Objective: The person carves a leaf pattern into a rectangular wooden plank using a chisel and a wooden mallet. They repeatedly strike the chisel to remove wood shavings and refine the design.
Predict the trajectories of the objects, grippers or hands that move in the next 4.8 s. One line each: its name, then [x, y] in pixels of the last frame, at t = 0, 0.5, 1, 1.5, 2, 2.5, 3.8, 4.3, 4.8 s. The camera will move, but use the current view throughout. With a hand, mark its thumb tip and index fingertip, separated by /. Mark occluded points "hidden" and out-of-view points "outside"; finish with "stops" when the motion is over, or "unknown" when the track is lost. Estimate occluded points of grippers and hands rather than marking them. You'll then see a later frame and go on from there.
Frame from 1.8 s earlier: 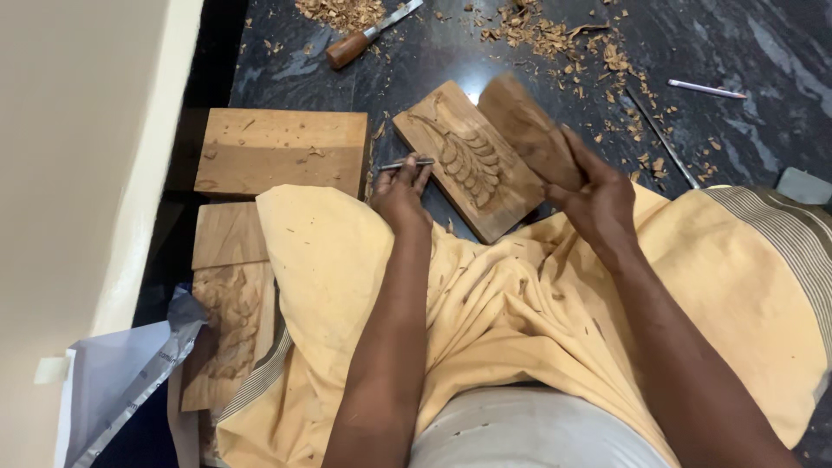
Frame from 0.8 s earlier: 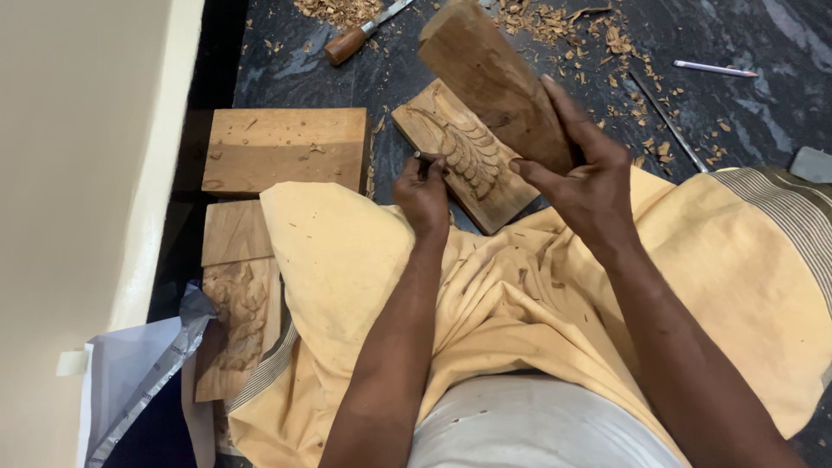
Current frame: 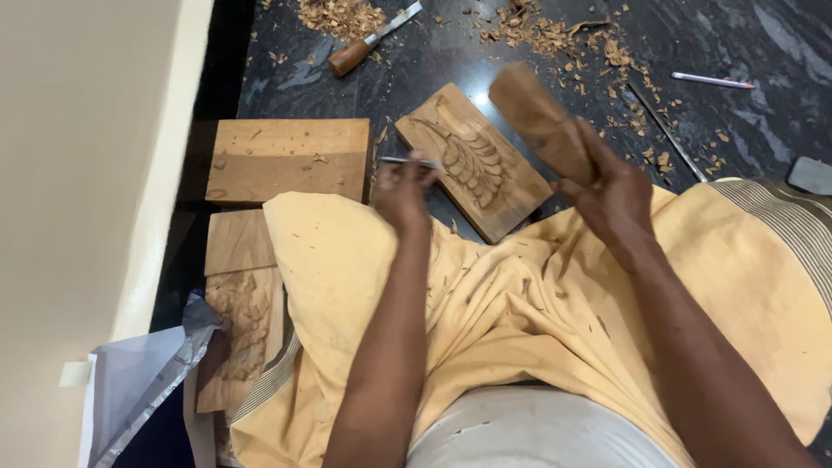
wooden mallet: [546, 127] [565, 134] [569, 130] [530, 132] [538, 117] [557, 134] [541, 116] [498, 110] [534, 148]
short metal chisel: [410, 161] [431, 128] [456, 138] [473, 148] [470, 149] [399, 143] [446, 144] [453, 147] [404, 141]
left hand: [418, 156]/[416, 157] [442, 136]/[442, 128] [459, 153]/[460, 141] [466, 158]/[480, 146] [456, 163]/[470, 153] [403, 143]/[401, 133] [448, 157]/[456, 150] [449, 156]/[454, 139] [408, 135]/[408, 133]
right hand: [556, 189]/[580, 121] [559, 190]/[583, 134] [562, 188]/[586, 131] [542, 187]/[579, 126] [538, 193]/[569, 131] [555, 193]/[581, 135] [542, 179]/[582, 109] [517, 162]/[536, 94] [539, 198]/[564, 137]

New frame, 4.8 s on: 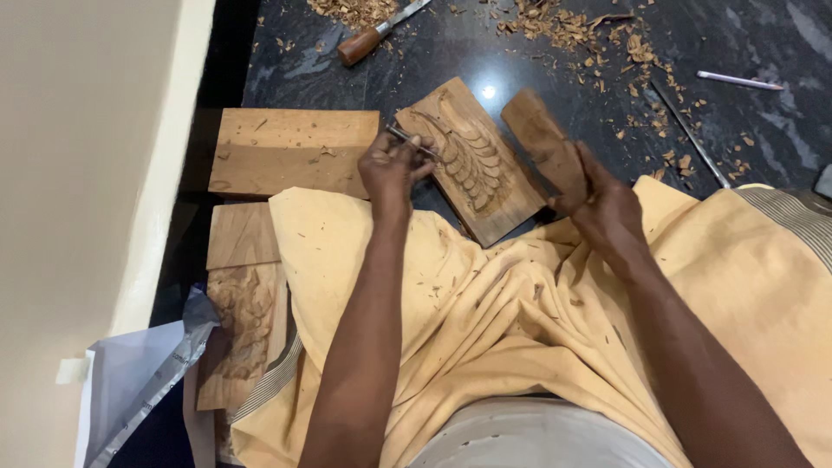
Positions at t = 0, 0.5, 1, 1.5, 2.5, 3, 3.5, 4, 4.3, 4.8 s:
wooden mallet: [549, 153] [539, 160] [538, 160] [549, 110] [568, 132] [562, 132] [553, 133] [501, 130] [553, 134] [551, 129]
short metal chisel: [413, 143] [437, 149] [448, 149] [465, 153] [443, 152] [445, 151] [450, 155] [458, 160] [425, 150] [448, 160]
left hand: [417, 137]/[417, 135] [446, 161]/[447, 155] [453, 162]/[458, 152] [460, 165]/[466, 154] [450, 168]/[447, 164] [452, 167]/[451, 163] [455, 167]/[454, 163] [455, 172]/[461, 159] [431, 160]/[429, 157] [451, 170]/[451, 170]
right hand: [553, 206]/[581, 143] [541, 211]/[568, 153] [540, 210]/[567, 153] [543, 185]/[582, 112] [570, 193]/[604, 125] [564, 194]/[598, 127] [557, 195]/[590, 125] [520, 197]/[529, 133] [556, 196]/[587, 124] [557, 195]/[591, 119]

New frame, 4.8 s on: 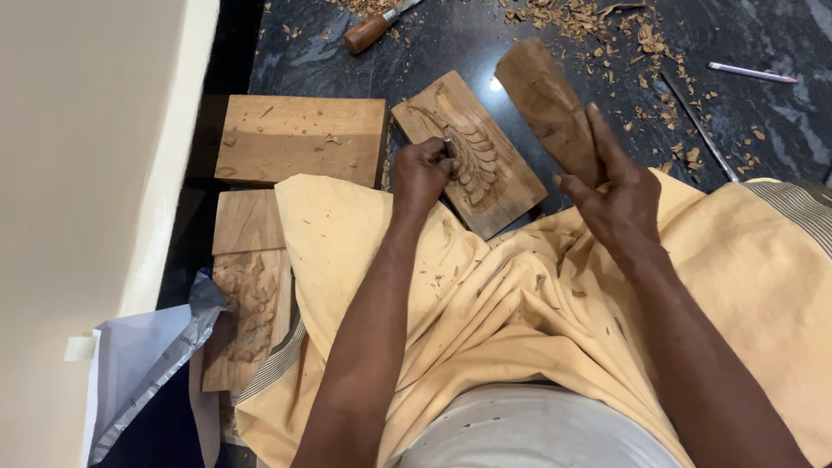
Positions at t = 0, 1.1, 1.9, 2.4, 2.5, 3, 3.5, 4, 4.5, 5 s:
wooden mallet: [553, 116] [538, 114] [481, 126] [519, 146] [516, 148] [521, 151] [501, 110] [418, 136] [413, 150] [412, 112]
short metal chisel: [449, 148] [441, 141] [451, 146] [381, 135] [393, 144] [413, 161] [412, 172] [409, 171] [412, 181] [408, 178]
left hand: [452, 159]/[452, 158] [447, 154]/[445, 154] [450, 152]/[455, 139] [388, 132]/[387, 125] [398, 141]/[396, 133] [424, 164]/[423, 160] [421, 171]/[424, 167] [416, 177]/[417, 168] [420, 173]/[421, 169] [422, 170]/[422, 168]
right hand: [558, 183]/[593, 105] [546, 181]/[579, 103] [512, 177]/[508, 111] [532, 195]/[550, 132] [529, 198]/[550, 133] [528, 205]/[554, 140] [510, 182]/[539, 112] [468, 142]/[419, 108] [461, 132]/[402, 102] [480, 138]/[439, 82]

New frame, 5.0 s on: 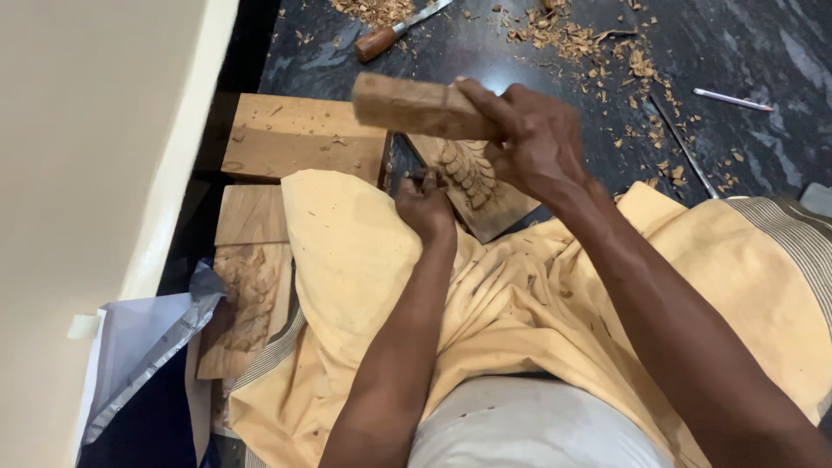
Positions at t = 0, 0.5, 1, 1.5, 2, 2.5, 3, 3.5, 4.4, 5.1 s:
wooden mallet: [435, 112] [456, 84] [441, 133] [444, 154] [523, 114] [509, 98] [469, 139] [599, 126] [567, 77] [665, 151]
short metal chisel: [419, 178] [431, 173] [432, 180] [436, 187] [433, 168] [442, 170] [444, 173] [418, 145] [411, 143] [410, 146]
wooden plank with leaf carving: [468, 166] [468, 166] [468, 166] [468, 166] [468, 166] [468, 166] [468, 166] [487, 151] [479, 164] [477, 158]
left hand: [433, 171]/[433, 169] [439, 172]/[441, 169] [439, 180]/[440, 176] [448, 178]/[445, 168] [444, 166]/[444, 163] [453, 167]/[451, 167] [454, 170]/[446, 164] [415, 138]/[420, 137] [420, 160]/[418, 155] [416, 146]/[415, 138]
right hand: [494, 140]/[463, 86] [519, 120]/[489, 57] [502, 146]/[461, 117] [496, 147]/[453, 128] [550, 174]/[561, 107] [545, 147]/[544, 88] [521, 160]/[497, 122] [552, 178]/[583, 171] [537, 136]/[565, 117] [606, 192]/[621, 192]

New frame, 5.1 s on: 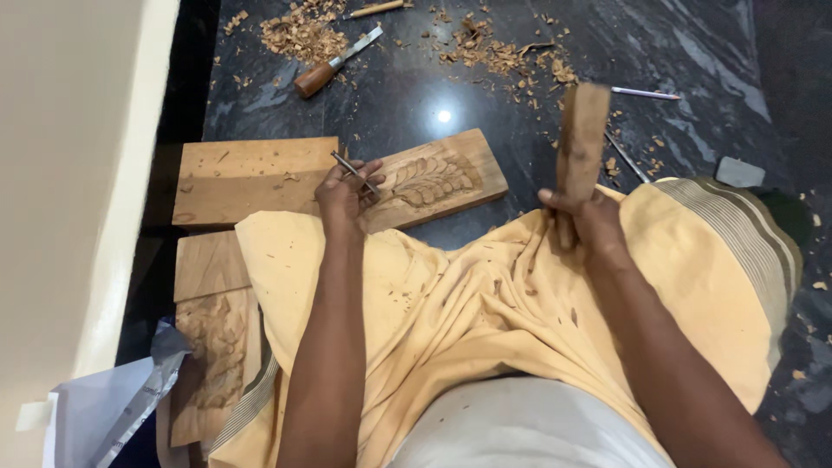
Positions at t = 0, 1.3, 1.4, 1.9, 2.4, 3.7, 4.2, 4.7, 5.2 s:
wooden mallet: [580, 156] [596, 150] [601, 152] [540, 139] [498, 125] [498, 125] [499, 140] [498, 143] [554, 101]
short metal chisel: [355, 173] [393, 154] [396, 152] [384, 130] [390, 131] [383, 138] stops
long thin metal chisel: [619, 149] [619, 149] [619, 149] [619, 149] [619, 149] [415, 128] [417, 127] [431, 121] [448, 113]
left hand: [362, 171]/[361, 164] [396, 154]/[401, 151] [403, 150]/[404, 151] [383, 143]/[385, 139] [384, 132]/[383, 128] [434, 142]/[441, 143] [438, 153]/[436, 139] [448, 166]/[451, 152] [456, 160]/[461, 151]
right hand: [545, 194]/[558, 193] [563, 201]/[576, 195] [564, 205]/[576, 200] [526, 187]/[542, 188] [540, 148]/[549, 132] [497, 164]/[498, 148] [506, 199]/[523, 176] [510, 201]/[524, 185] [536, 152]/[547, 156]

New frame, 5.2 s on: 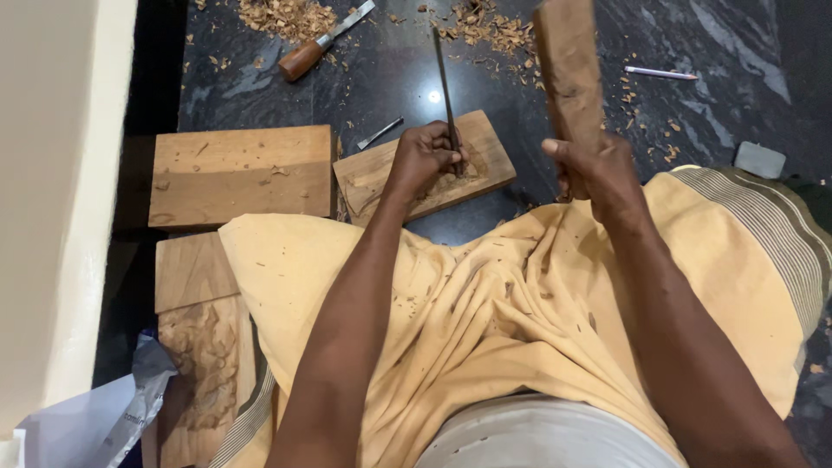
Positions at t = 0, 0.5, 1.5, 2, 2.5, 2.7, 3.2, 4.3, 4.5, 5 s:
wooden mallet: [573, 91] [545, 46] [487, 30] outside [493, 3] outside [528, 3] [624, 101] [617, 101] [607, 53]
long thin metal chisel: [447, 100] [463, 109] [454, 108] [456, 112] [454, 113] [456, 112] [455, 112] [404, 130] [406, 129] [432, 119]
left hand: [458, 154]/[463, 144] [461, 155]/[470, 145] [457, 158]/[465, 148] [457, 159]/[466, 150] [457, 159]/[464, 149] [458, 160]/[463, 149] [460, 159]/[464, 151] [444, 155]/[445, 150] [445, 156]/[446, 151] [459, 157]/[455, 153]
right hand: [548, 147]/[560, 150] [562, 112]/[589, 12] [566, 66]/[546, 3] [566, 27]/[562, 2] [572, 43]/[539, 10] [550, 15]/[563, 14] [562, 46]/outside [589, 177]/[632, 116] [585, 178]/[626, 115] [566, 119]/[624, 25]

